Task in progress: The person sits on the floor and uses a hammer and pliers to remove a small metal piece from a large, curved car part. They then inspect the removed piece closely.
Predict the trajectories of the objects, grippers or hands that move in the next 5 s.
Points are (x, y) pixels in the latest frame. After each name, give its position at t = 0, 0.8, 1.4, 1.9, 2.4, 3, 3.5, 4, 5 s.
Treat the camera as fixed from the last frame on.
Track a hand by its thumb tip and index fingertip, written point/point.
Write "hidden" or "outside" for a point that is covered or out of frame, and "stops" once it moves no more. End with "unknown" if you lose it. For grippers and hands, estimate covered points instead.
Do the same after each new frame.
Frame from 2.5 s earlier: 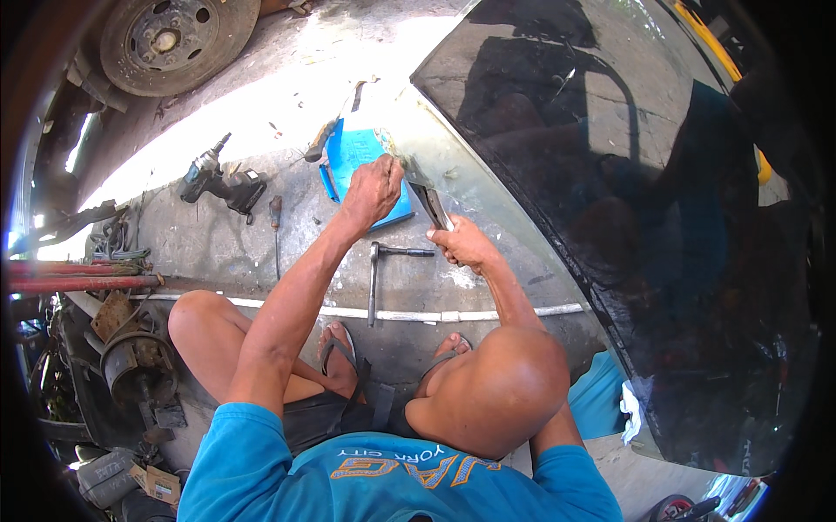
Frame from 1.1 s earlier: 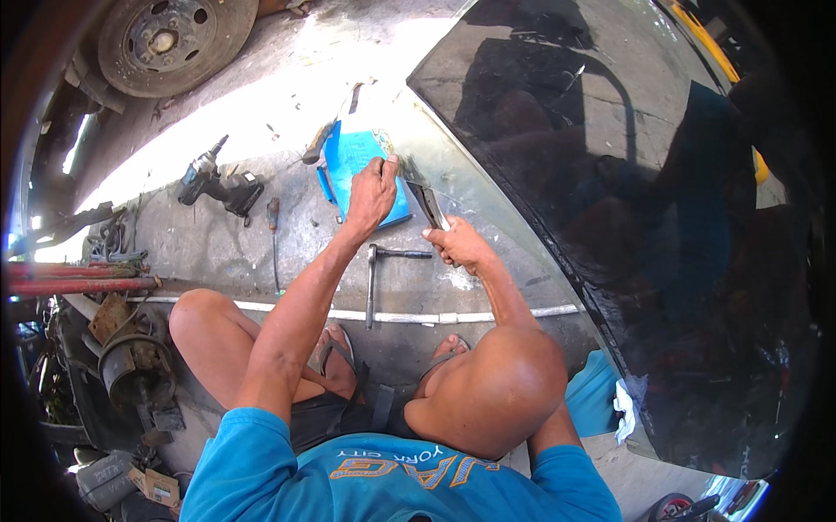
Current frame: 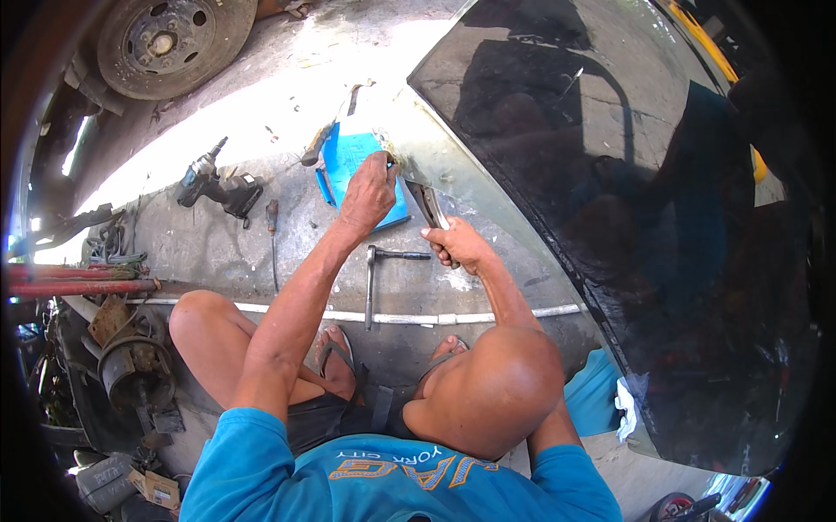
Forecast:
metal locking pliers: (430, 210) (430, 212) (435, 214) (430, 229) (410, 246) (357, 194) (279, 157) (217, 148) (235, 167)
small metal bracket: (395, 162) (396, 167) (400, 168) (400, 196) (383, 214) (329, 155) (247, 106) (204, 95) (234, 88)
left hand: (393, 166)/(386, 159) (392, 166)/(386, 171) (398, 164)/(395, 166) (391, 196)/(390, 195) (377, 213)/(377, 213) (327, 165)/(332, 160) (254, 110)/(254, 104) (213, 90)/(221, 89) (245, 88)/(245, 83)
right hand: (421, 232)/(432, 236) (420, 232)/(432, 238) (426, 224)/(428, 237) (423, 247)/(427, 259) (411, 274)/(419, 278) (369, 234)/(376, 234) (301, 194)/(313, 195) (231, 183)/(270, 178) (237, 195)/(272, 213)

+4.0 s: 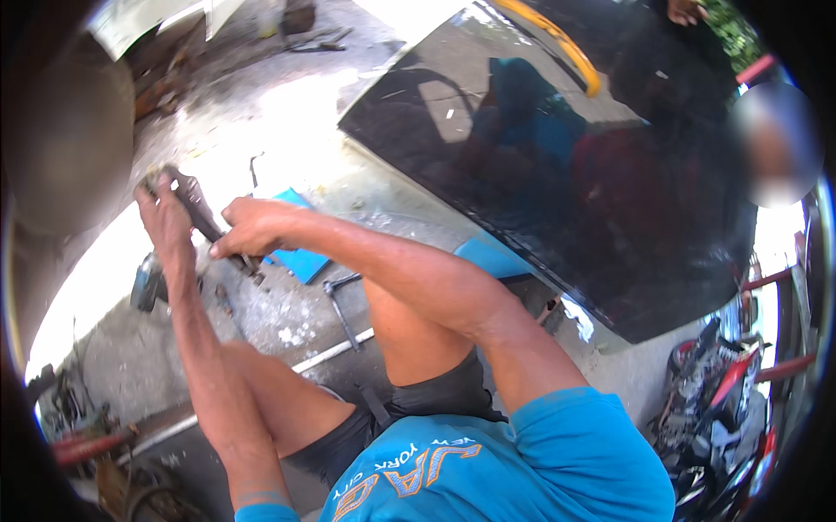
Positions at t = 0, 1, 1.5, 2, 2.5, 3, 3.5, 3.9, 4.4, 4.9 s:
metal locking pliers: (205, 219) (220, 237) (255, 277) (306, 327) stops
small metal bracket: (157, 179) (188, 167) (204, 171) (220, 177) (236, 182) (267, 201) (272, 202) (264, 209) (260, 207) (250, 208)
left hand: (160, 174)/(161, 175) (194, 167)/(186, 165) (227, 173)/(223, 172) (258, 186)/(258, 186) (238, 188)/(244, 183) (245, 201)/(272, 190) (249, 199)/(279, 194) (250, 204)/(280, 198) (246, 205)/(272, 203) (230, 211)/(254, 201)
right hand: (216, 257)/(244, 245) (222, 268)/(257, 276) (283, 311)/(287, 303) (325, 343)/(342, 329) (292, 293)/(296, 275) (283, 210)/(279, 190) (289, 212)/(281, 188) (279, 216)/(268, 196) (275, 212)/(265, 195) (265, 208)/(259, 192)

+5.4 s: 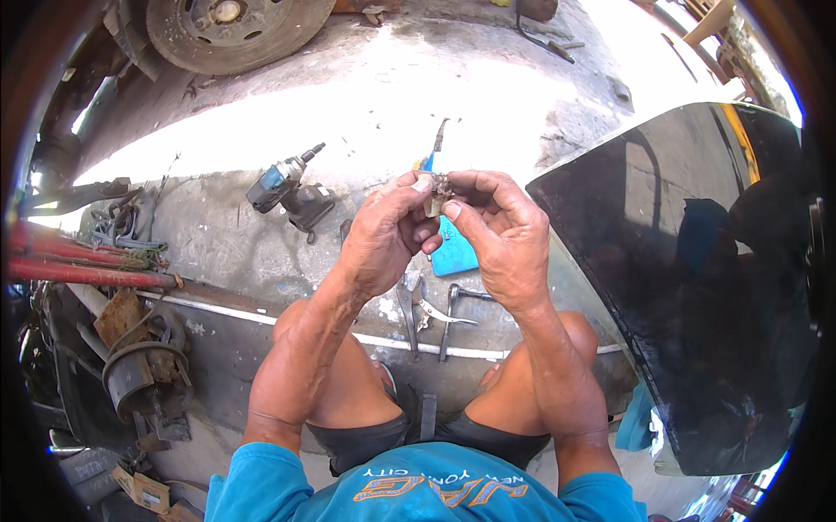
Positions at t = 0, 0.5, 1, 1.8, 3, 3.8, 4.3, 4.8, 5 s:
left hand: (419, 176)/(445, 186) (406, 183)/(443, 185) (409, 194)/(438, 185) (431, 202)/(441, 186) (442, 204)/(436, 191) (442, 210)/(431, 195) (444, 219)/(440, 195) (441, 217)/(437, 195) (439, 213)/(435, 195)
right hand: (450, 208)/(449, 183) (442, 212)/(442, 188) (444, 211)/(441, 191) (455, 209)/(454, 194) (466, 194)/(454, 182) stops

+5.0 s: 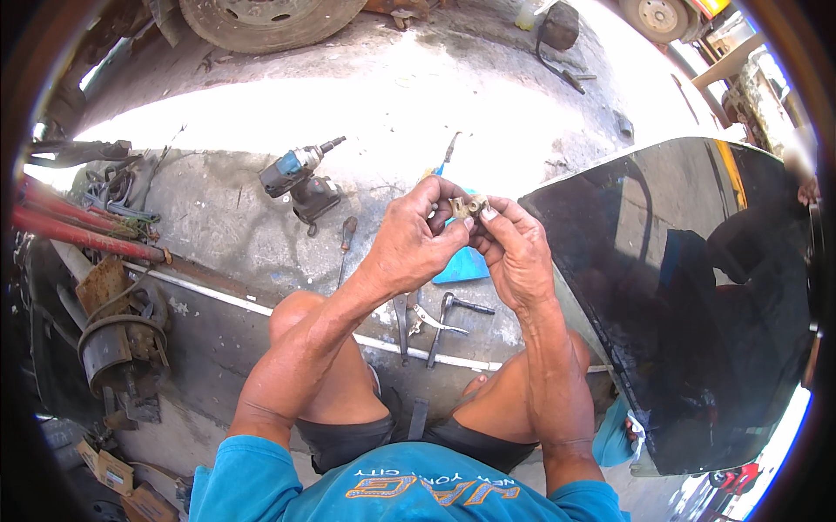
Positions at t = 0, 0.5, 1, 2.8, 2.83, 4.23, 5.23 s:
left hand: (463, 222)/(459, 204) (464, 207)/(460, 201) (458, 203)/(459, 202) (465, 218)/(458, 205) (467, 221)/(459, 205) (472, 220)/(463, 200) (473, 211)/(464, 199)

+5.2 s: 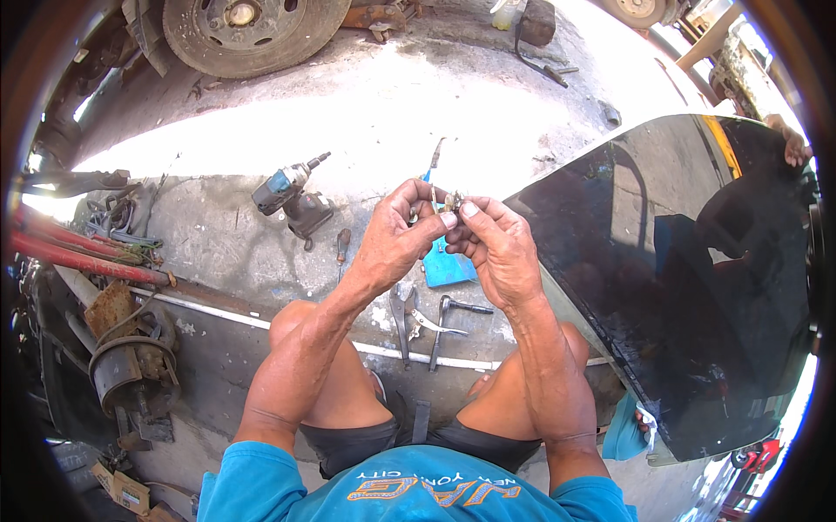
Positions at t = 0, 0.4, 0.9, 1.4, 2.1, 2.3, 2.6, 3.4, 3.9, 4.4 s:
left hand: (450, 213)/(443, 203) (450, 213)/(444, 204) (450, 213)/(451, 207) (447, 214)/(455, 217) (429, 202)/(451, 205) (427, 197)/(454, 211) (436, 201)/(441, 223) (442, 208)/(461, 231) (450, 218)/(466, 220) (460, 228)/(457, 218)
right hand: (471, 205)/(455, 205) (471, 205)/(455, 205) (468, 205)/(455, 204) (466, 207)/(456, 205) (472, 207)/(462, 200) (471, 208)/(464, 195) (465, 211)/(462, 191) (468, 212)/(465, 197) (473, 211)/(470, 193) (477, 214)/(470, 200)

